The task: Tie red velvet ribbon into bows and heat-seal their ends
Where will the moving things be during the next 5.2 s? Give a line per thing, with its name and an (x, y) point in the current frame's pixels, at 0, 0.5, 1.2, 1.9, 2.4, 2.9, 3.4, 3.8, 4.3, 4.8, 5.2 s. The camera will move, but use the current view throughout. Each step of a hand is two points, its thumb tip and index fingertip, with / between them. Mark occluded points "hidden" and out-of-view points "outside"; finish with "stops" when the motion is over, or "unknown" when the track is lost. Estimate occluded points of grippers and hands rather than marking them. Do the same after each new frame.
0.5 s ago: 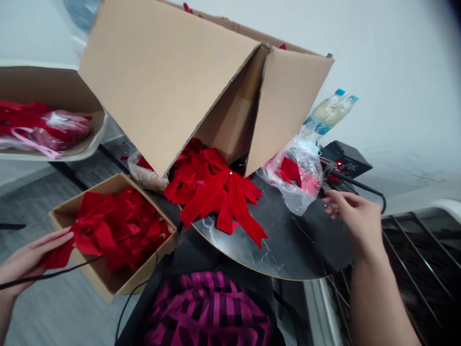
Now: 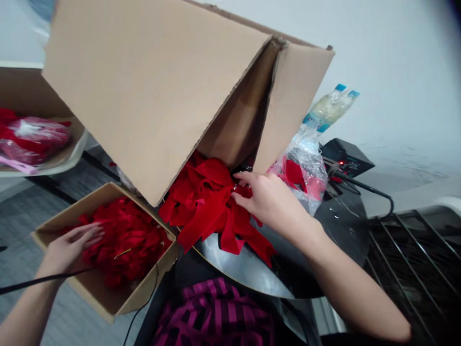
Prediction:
red velvet bow: (229, 197) (413, 238) (289, 217) (286, 221) (307, 207) (307, 207) (307, 207) (308, 209) (324, 204) (327, 206) (330, 203)
short red velvet strip: hidden hidden hidden (300, 187) (323, 188) (316, 180) (322, 184) (332, 187) (319, 209) stops
left hand: (111, 234)/(101, 238) (318, 262)/(340, 222) (293, 214)/(290, 218) (288, 217)/(286, 221) (320, 191)/(313, 187) (313, 192)/(319, 172) (309, 186)/(313, 181) (311, 207)/(302, 193) (323, 217)/(317, 205) (321, 214)/(310, 198) (319, 208)/(306, 199)

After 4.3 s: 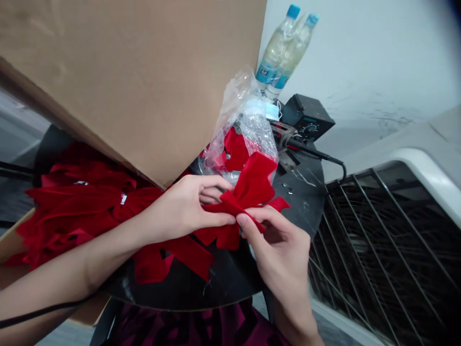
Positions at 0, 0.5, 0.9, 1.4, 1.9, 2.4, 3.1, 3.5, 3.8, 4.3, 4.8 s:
red velvet bow: (234, 207) (238, 209) (241, 205) (242, 205) (244, 206) (243, 206) (242, 206) (247, 206) (241, 218) (228, 196) (227, 193)
short red velvet strip: (239, 209) (242, 210) (242, 206) (243, 205) (243, 206) (242, 205) (242, 208) (247, 209) (242, 213) (231, 194) (230, 191)
left hand: (239, 221)/(238, 203) (239, 216)/(233, 193) (237, 209)/(225, 197) (237, 208)/(215, 200) (238, 206)/(215, 204) (238, 212)/(217, 194) (241, 211)/(241, 203) (239, 205)/(229, 195) (245, 202)/(244, 229) (238, 205)/(221, 200) (233, 197)/(216, 191)
right hand: (240, 219)/(238, 221) (241, 217)/(241, 216) (245, 211)/(248, 208) (246, 212)/(251, 211) (244, 214)/(249, 206) (247, 212)/(253, 214) (246, 212)/(256, 210) (255, 214)/(266, 209) unknown

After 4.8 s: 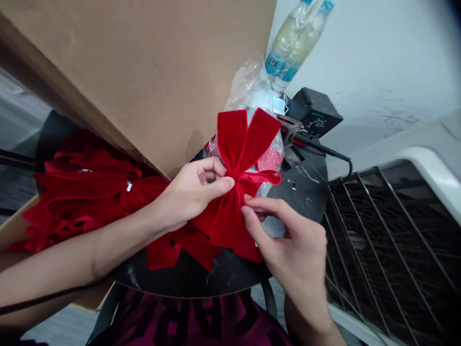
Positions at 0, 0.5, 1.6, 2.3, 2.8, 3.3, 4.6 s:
red velvet bow: (237, 183) (237, 189) (236, 204) (240, 210) (243, 204) (241, 194) (243, 195)
short red velvet strip: (238, 182) (239, 189) (236, 203) (240, 210) (244, 204) (243, 194) (245, 195)
left hand: (241, 188)/(224, 181) (245, 195)/(225, 188) (240, 214)/(237, 207) (243, 218)/(254, 216) (244, 210)/(243, 202) (247, 198)/(241, 192) (248, 196)/(246, 192)
right hand: (247, 212)/(248, 201) (260, 199)/(263, 183) (247, 209)/(240, 204) (247, 210)/(240, 210) (254, 219)/(254, 212) (249, 214)/(251, 205) (299, 139)/(307, 135)

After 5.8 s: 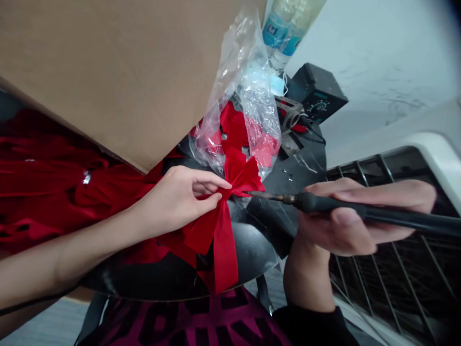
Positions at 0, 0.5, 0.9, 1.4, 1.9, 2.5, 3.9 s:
black soldering iron: hidden (305, 209) (300, 206) (294, 203) (301, 213) (290, 215) hidden

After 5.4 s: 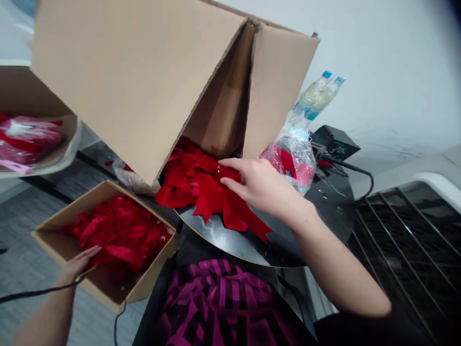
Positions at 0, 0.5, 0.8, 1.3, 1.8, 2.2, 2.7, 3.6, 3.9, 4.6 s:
red velvet bow: (218, 183) (235, 173) (259, 187) (293, 206) (280, 202) (279, 201) (280, 200) (294, 194) stops
short red velvet strip: hidden hidden hidden hidden hidden (289, 167) (282, 165) (307, 181) (303, 184) (302, 180)
right hand: (225, 178)/(218, 167) (242, 178)/(241, 170) unknown

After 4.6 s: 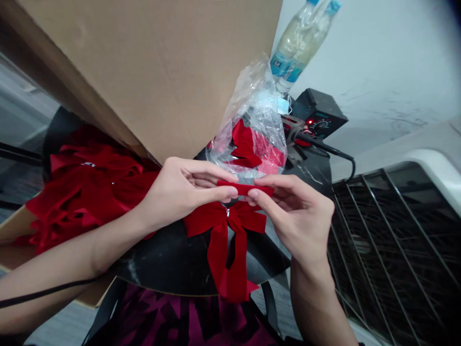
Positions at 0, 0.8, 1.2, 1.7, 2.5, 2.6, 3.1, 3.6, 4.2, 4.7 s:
red velvet bow: (228, 215) (228, 215) (234, 200) (239, 192) (243, 192) stops
short red velvet strip: (243, 189) (273, 199) (248, 220) (259, 200) (247, 193) stops
left hand: (240, 194)/(237, 181) (234, 223)/(236, 198) (239, 212)/(235, 199) (243, 185)/(240, 194) (243, 193)/(238, 186) (243, 190)/(238, 185) (241, 192)/(236, 182) (239, 184)/(220, 193) (239, 184)/(221, 191) (243, 188)/(227, 176)
right hand: (251, 195)/(257, 183) (273, 204)/(274, 205) (249, 226)/(247, 225) (272, 207)/(268, 205) (244, 200)/(249, 195) (246, 201)/(252, 197) (246, 200)/(252, 201) (247, 200)/(252, 200) (246, 198)/(253, 200) (247, 203)/(255, 204)

